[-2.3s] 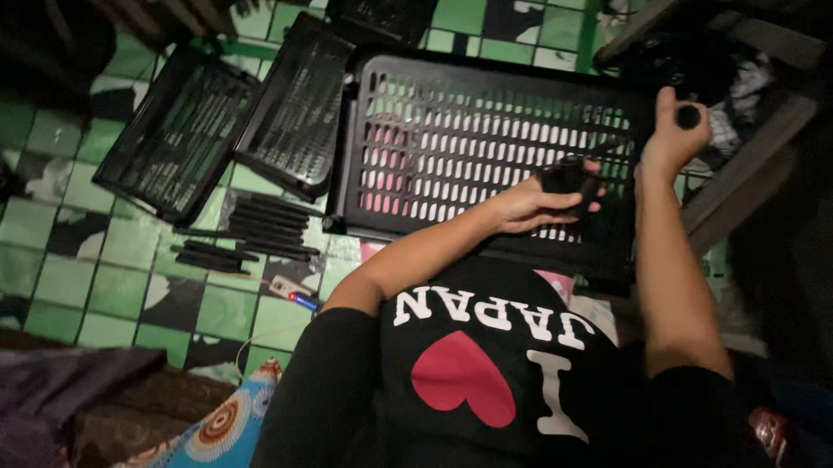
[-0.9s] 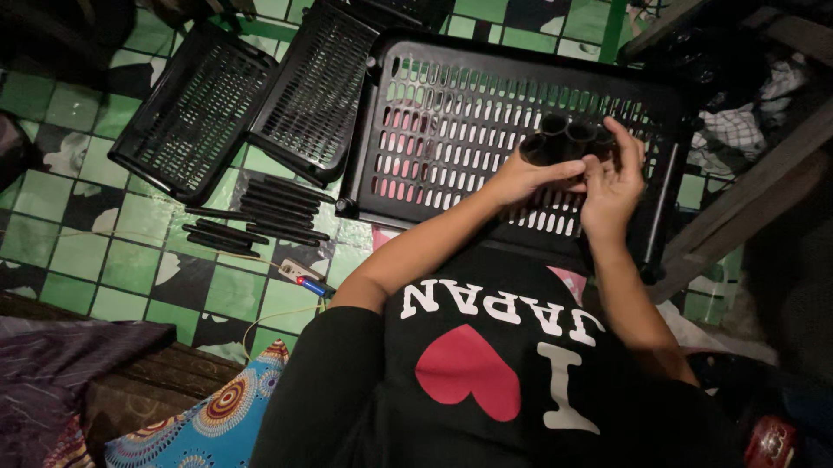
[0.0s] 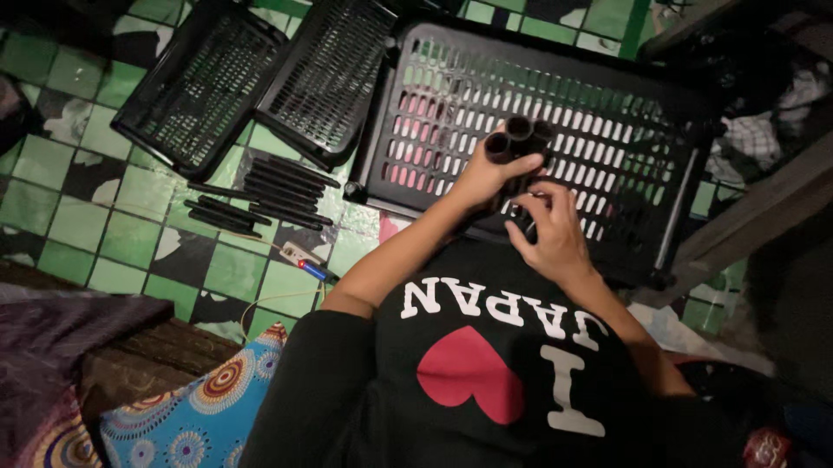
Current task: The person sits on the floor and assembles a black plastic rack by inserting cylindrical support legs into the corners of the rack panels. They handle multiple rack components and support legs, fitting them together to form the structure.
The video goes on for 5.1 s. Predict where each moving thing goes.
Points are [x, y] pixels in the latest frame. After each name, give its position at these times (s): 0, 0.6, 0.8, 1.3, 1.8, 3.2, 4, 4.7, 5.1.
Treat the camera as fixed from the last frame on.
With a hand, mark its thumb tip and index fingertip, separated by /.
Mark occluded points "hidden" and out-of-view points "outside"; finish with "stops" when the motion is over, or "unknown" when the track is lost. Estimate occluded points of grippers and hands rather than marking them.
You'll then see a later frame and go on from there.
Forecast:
black rack panel with RACKS label: [534, 149] [534, 149] [534, 149] [534, 149] [491, 117] [499, 115] [502, 120] [501, 127] [502, 136]
bunch of short black legs: [518, 140] [464, 164] [428, 149] [259, 107] [217, 161] [271, 182] [284, 180] [293, 184] [298, 184]
short black cylindrical leg: [523, 217] [553, 232] [508, 179] [369, 148] hidden hidden hidden hidden hidden
left hand: [538, 159]/[534, 133] [494, 187]/[498, 172] [476, 173]/[482, 153] [353, 156]/[364, 137] [269, 181]/[262, 174] [308, 194]/[303, 197] [320, 199]/[301, 203] [326, 212]/[305, 216] [324, 214]/[307, 209]
right hand: [511, 223]/[525, 196] [551, 246]/[543, 219] [509, 192]/[508, 166] [379, 162]/[367, 122] [404, 129]/[398, 107] [419, 123]/[412, 113] [422, 121]/[417, 115] [427, 120]/[419, 112] [430, 122]/[421, 113]

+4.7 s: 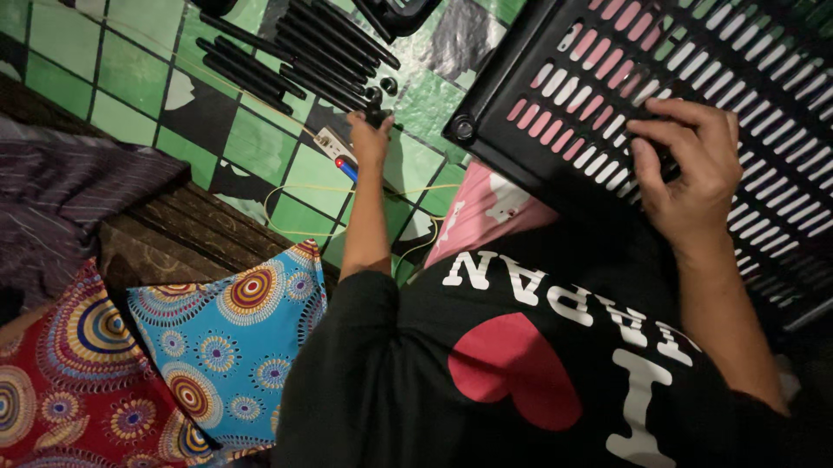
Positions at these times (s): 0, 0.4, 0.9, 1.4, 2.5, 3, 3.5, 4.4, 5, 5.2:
black rack panel with RACKS label: [690, 114] [684, 127] [684, 138] [691, 147] [627, 44] [705, 54] [745, 56] [785, 96] [736, 52] [734, 33]
dark blue cloth: hidden hidden hidden hidden hidden hidden hidden [734, 78] [782, 28] outside
bunch of short black legs: [375, 107] [380, 103] [393, 101] stops
left hand: [391, 118]/[362, 115] [386, 117]/[365, 105] [389, 110]/[365, 100] [416, 89]/[416, 82] [462, 11]/outside [491, 7]/outside [547, 13]/outside [553, 42]/outside [520, 29]/outside [520, 12]/outside
right hand: [642, 144]/[639, 132] [642, 146]/[642, 136] [647, 147]/[648, 140] [652, 150]/[654, 141] unknown

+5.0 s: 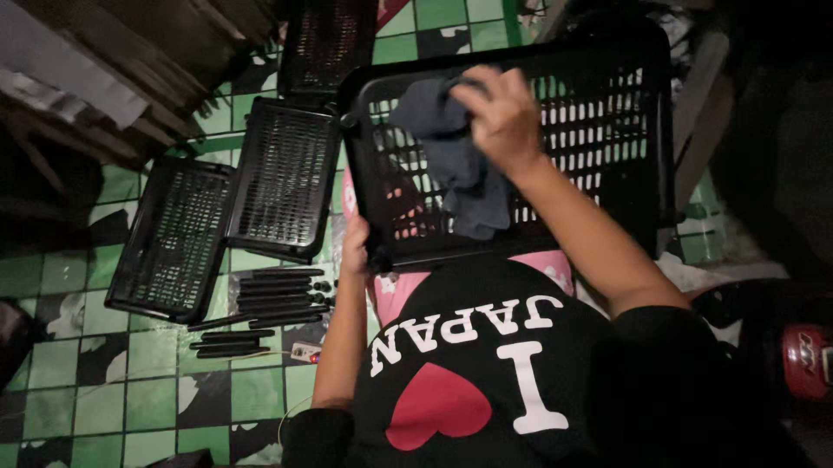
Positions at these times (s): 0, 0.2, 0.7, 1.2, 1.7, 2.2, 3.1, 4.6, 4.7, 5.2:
black rack panel with RACKS label: [510, 153] [504, 147] [521, 159] [536, 158] [549, 167] [557, 163] [509, 157] [483, 165] [482, 171] [490, 164]
dark blue cloth: [453, 149] [572, 111] [570, 149] [572, 174] [439, 188] [440, 221] [539, 73] [644, 152] [613, 172] [607, 177]
left hand: [366, 219]/[369, 186] [365, 212]/[371, 185] [373, 211]/[385, 192] [382, 219]/[388, 194] [382, 224]/[398, 193] [383, 222]/[401, 194] [363, 223]/[375, 190] [396, 230]/[420, 215] [390, 231]/[428, 220] [379, 232]/[399, 226]
right hand: [486, 104]/[464, 86] [624, 74]/[607, 42] [574, 198]/[607, 112] [571, 218]/[585, 198] [443, 221]/[439, 212] [463, 273]/[451, 250] [567, 95]/[573, 56] [692, 127]/[658, 111] [639, 134]/[615, 130] [599, 166]/[604, 149]

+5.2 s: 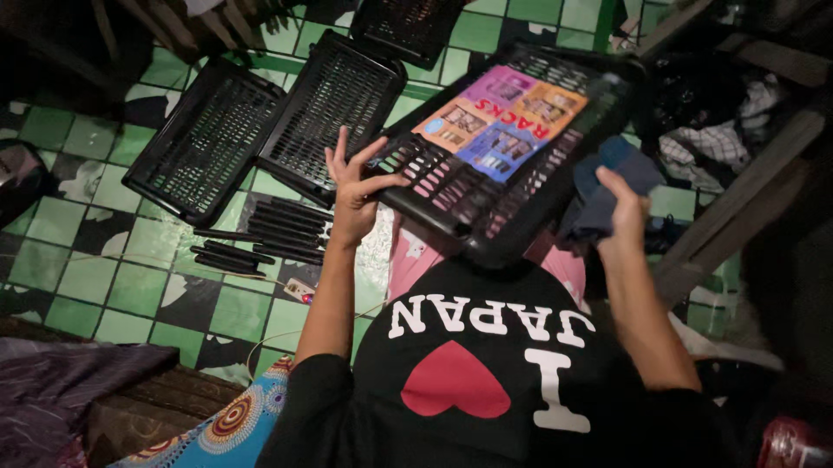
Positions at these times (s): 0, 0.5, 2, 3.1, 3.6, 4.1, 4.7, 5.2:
black rack panel with RACKS label: [505, 143] [488, 151] [530, 159] [504, 137] [506, 144] [539, 152] [491, 55] [483, 32]
dark blue cloth: [609, 189] [658, 154] [384, 146] [672, 60] [650, 157] [603, 252] [647, 164] [560, 143]
left hand: [383, 184]/[404, 180] [353, 163]/[350, 144] [381, 189]/[366, 154] [384, 189]/[355, 142] [387, 189]/[359, 139] [396, 186]/[373, 140] [340, 106]/[329, 82] [412, 103]/[416, 92]
right hand: [604, 175]/[613, 162] [608, 206]/[637, 159] [414, 184]/[393, 146] [691, 56]/[701, 23] [662, 197]/[661, 170] [633, 276]/[612, 245] [669, 190]/[677, 146] [600, 107]/[572, 99]

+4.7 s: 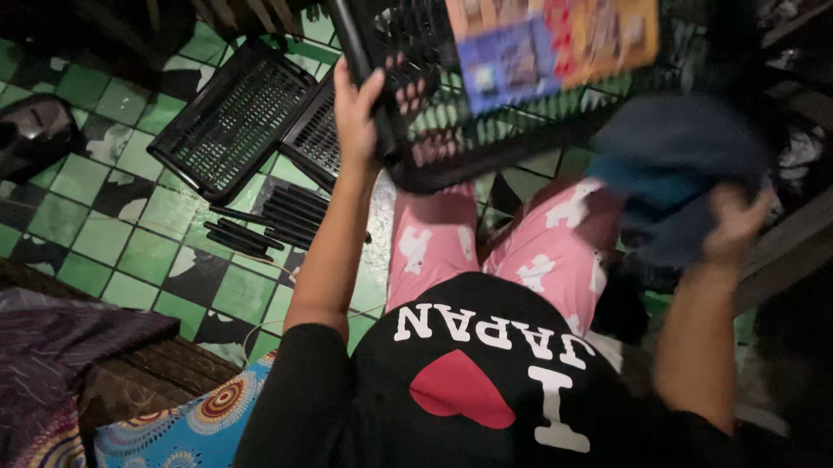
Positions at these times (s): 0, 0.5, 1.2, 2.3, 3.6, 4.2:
black rack panel with RACKS label: [534, 45] [519, 16] [529, 33] stops
black slotted rack panel: [319, 130] [319, 130] [319, 130] [319, 130] [300, 22] outside
black slotted rack panel: [234, 120] [234, 120] [234, 120] [223, 106] [221, 92] [221, 92]
dark blue cloth: [677, 175] [587, 147] [515, 166] [496, 170] [484, 168] [571, 148]
left hand: [376, 76]/[367, 51] [441, 88]/[447, 77] [486, 102]/[496, 113] [312, 102]/[305, 107] [318, 164]/[313, 169] [290, 139]/[275, 125]
right hand: [696, 204]/[710, 161] [633, 115]/[604, 103] [532, 140]/[514, 142] [506, 172]/[501, 161] [493, 180]/[488, 163] [607, 155]/[594, 125]

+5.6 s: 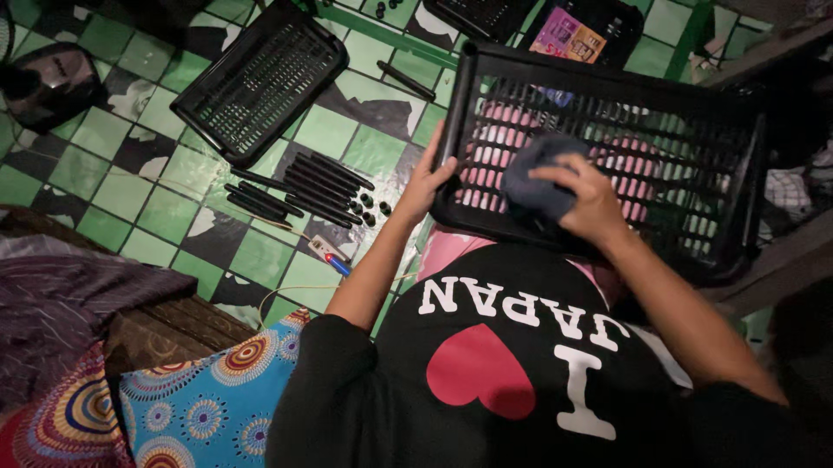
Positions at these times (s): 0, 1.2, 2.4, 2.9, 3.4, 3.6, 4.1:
black slotted rack panel: [601, 159] [607, 174] [585, 152] [573, 146] [575, 153] [576, 154] [587, 161]
dark blue cloth: [540, 182] [497, 107] [519, 46] [680, 123] [695, 148] [701, 151] [635, 223]
left hand: [457, 162]/[442, 121] [451, 159]/[450, 120] [448, 131]/[446, 75] [444, 131]/[443, 77] [447, 132]/[446, 74] [446, 134]/[447, 78] [453, 133]/[451, 80]
right hand: [539, 198]/[535, 169] [505, 121]/[510, 78] [526, 73]/[536, 36] [682, 118]/[717, 93] [686, 150]/[718, 119] [680, 184]/[707, 160] [629, 265]/[639, 241]

